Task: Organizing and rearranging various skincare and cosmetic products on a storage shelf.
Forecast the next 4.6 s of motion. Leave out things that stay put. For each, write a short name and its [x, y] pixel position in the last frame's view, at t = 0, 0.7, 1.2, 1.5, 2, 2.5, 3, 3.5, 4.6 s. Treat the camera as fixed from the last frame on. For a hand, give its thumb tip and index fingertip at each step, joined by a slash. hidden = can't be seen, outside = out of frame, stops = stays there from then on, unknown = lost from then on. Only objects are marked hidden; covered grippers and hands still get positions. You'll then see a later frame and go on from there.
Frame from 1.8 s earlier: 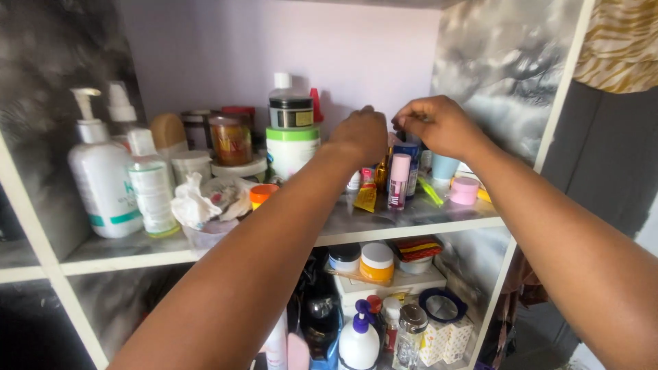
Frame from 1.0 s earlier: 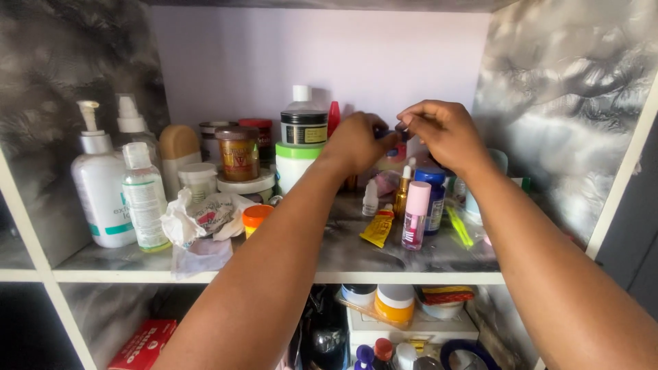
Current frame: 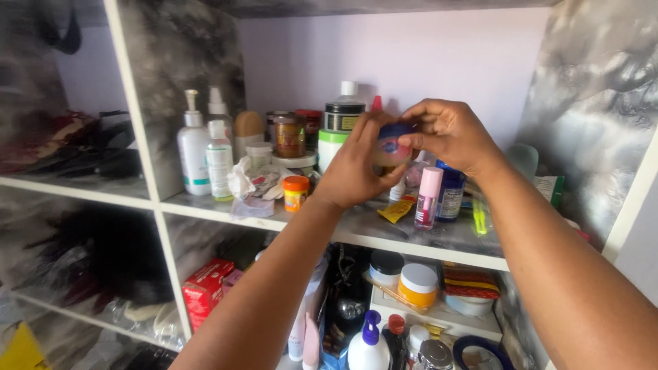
petroleum jelly jar with blue lid: [392, 146] [354, 179] [331, 200] stops
tiny white dropper bottle: [397, 190] [397, 190] [401, 190] [400, 191] [386, 193] [371, 195] [354, 198] [354, 198] hidden
lip gloss with pink cap: [428, 197] [428, 197] [428, 197] [428, 197] [428, 197] [428, 197] [417, 205] [396, 196] [345, 174]
blue pill bottle: [449, 192] [449, 192] [449, 192] [449, 192] [449, 192] [449, 192] [452, 203] [448, 183] [411, 144]
left hand: [406, 167]/[394, 119] [362, 195]/[345, 170] [412, 176]/[406, 156] [412, 182]/[411, 175] [372, 181]/[370, 182] [436, 209]/[413, 208] [429, 216]/[413, 221] [398, 208]/[388, 209] [355, 176]/[348, 179]
right hand: [404, 140]/[399, 120] [431, 109]/[432, 112] [448, 105]/[450, 118] [450, 108]/[451, 121] [444, 112]/[446, 123] [450, 120]/[450, 132] [435, 129]/[461, 147] [450, 154]/[446, 152] [417, 112]/[402, 104]

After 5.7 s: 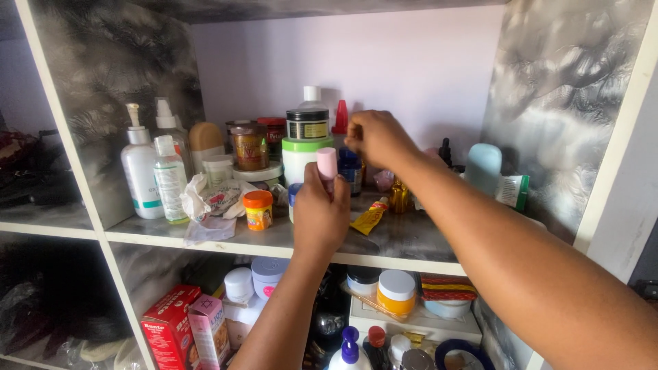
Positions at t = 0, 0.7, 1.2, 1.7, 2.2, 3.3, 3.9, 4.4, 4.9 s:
lip gloss with pink cap: [327, 172] [327, 170] [332, 170] [362, 182] [360, 187] hidden [338, 193] stops
gold dropper bottle: [399, 195] [399, 195] [399, 195] [405, 189] [392, 149] [391, 130] [361, 85] [329, 79] [334, 84]
gold dropper bottle: [365, 163] [365, 163] [365, 163] [365, 163] [365, 163] hidden hidden hidden [397, 132]
left hand: [341, 177]/[327, 176] [340, 175]/[328, 175] [346, 176]/[333, 178] [371, 189]/[356, 190] [367, 195]/[356, 173] [395, 140]/[377, 119] [385, 100]/[367, 69] [369, 91]/[346, 60] [363, 92]/[345, 67]
right hand: [346, 145]/[353, 140] [352, 168]/[364, 151] [393, 153]/[415, 146] [405, 162]/[402, 164] [393, 120]/[402, 129] [380, 96]/[395, 107] [381, 113]/[379, 116] [345, 146]/[349, 144] [399, 111]/[391, 112]

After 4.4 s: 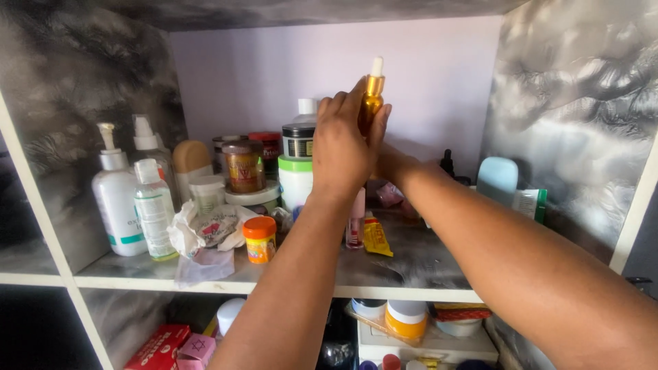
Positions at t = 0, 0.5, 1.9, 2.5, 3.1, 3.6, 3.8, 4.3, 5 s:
gold dropper bottle: [372, 99] [383, 103] [400, 163] hidden hidden [377, 184] stops
gold dropper bottle: hidden [407, 145] [380, 153] hidden hidden hidden hidden hidden hidden
pink squeeze tube: [425, 176] [425, 176] [425, 176] hidden hidden [404, 184] [401, 177] [401, 108] [388, 87]
left hand: [386, 106]/[360, 73] [379, 107]/[356, 80] [354, 99]/[323, 58] [353, 101]/[321, 61] [354, 104]/[328, 70] [358, 105]/[336, 80] [358, 106]/[338, 81] [376, 118]/[359, 91] [384, 138]/[359, 83]
right hand: [346, 161]/[349, 158] [407, 124]/[398, 125] [385, 143]/[380, 134] [356, 156]/[358, 166] [353, 166]/[352, 155] [415, 176]/[423, 173] [419, 170]/[424, 161] [410, 75]/[414, 59] [401, 125]/[399, 125]

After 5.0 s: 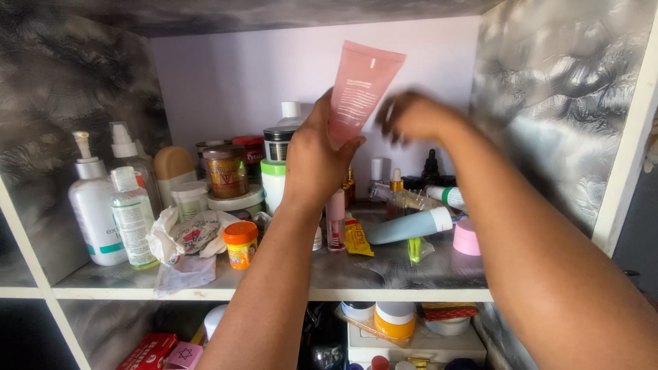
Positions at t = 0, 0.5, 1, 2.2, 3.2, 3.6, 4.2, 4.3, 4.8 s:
pink squeeze tube: [361, 92] [343, 82] [351, 92] [370, 126] [326, 158] [335, 154] [339, 166] stops
clear bottle with lilac cap: [403, 198] [391, 198] [380, 198] hidden [410, 216] stops
left hand: [361, 142]/[335, 89] [377, 137]/[310, 76] [377, 139]/[320, 80] [383, 152]/[370, 125] [341, 191]/[335, 185] [355, 182]/[352, 182] [377, 202]/[377, 200] [377, 202]/[376, 198] [381, 217]/[379, 219]
right hand: [381, 128]/[379, 128] [375, 185]/[377, 177] [362, 160]/[362, 164] [394, 143]/[402, 143] [384, 137]/[387, 134] [376, 171]/[381, 167] [375, 187]/[377, 178] [373, 186]/[374, 176] [375, 185]/[373, 169]

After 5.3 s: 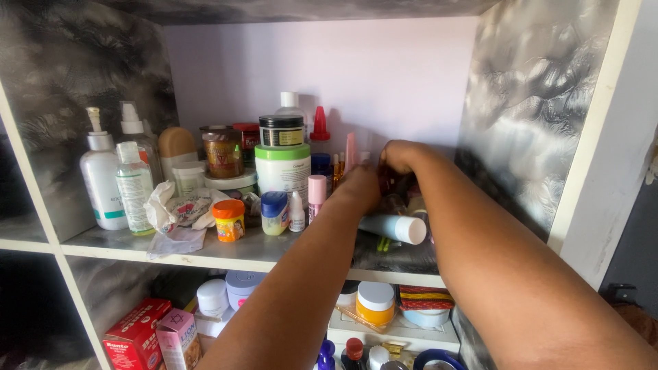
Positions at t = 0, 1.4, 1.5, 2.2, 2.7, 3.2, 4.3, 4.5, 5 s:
small dark red bottle: [386, 179] [377, 132] [377, 133] [385, 126] [382, 132] hidden [361, 169] stops
black dropper bottle: hidden [421, 167] [421, 167] [421, 167] [421, 167] hidden [403, 168] [388, 160] [370, 170]
left hand: [375, 194]/[367, 180] [381, 153]/[353, 117] [380, 154]/[352, 114] [400, 151]/[375, 103] [371, 161]/[358, 110] [363, 135]/[354, 104] [392, 200]/[412, 185] [401, 207]/[418, 191] [394, 195]/[414, 185]
right hand: [391, 167]/[380, 172] [377, 131]/[368, 125] [377, 134]/[367, 126] [380, 107]/[373, 105] [378, 116]/[376, 116] [375, 164]/[373, 156] [407, 167]/[405, 159] [395, 165]/[390, 157] [382, 168]/[373, 145]

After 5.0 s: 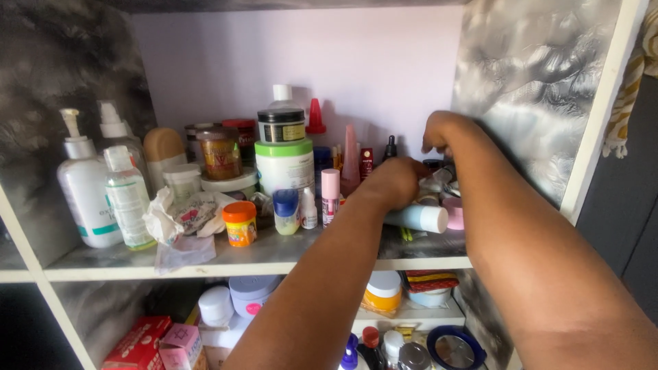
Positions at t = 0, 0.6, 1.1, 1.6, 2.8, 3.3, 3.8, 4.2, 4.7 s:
left hand: [414, 188]/[431, 176] [398, 167]/[403, 155] [388, 147]/[393, 144] [371, 132]/[381, 115] [363, 132]/[371, 101] [363, 131]/[374, 102] [372, 135]/[388, 111] [374, 135]/[390, 115] [375, 137]/[389, 116]
right hand: [397, 161]/[383, 138] [429, 209]/[423, 192] [418, 170]/[419, 158] [409, 146]/[416, 137] [361, 152]/[364, 155] [363, 146]/[367, 152] [410, 146]/[412, 145] [414, 152]/[414, 152] [406, 151]/[403, 152]

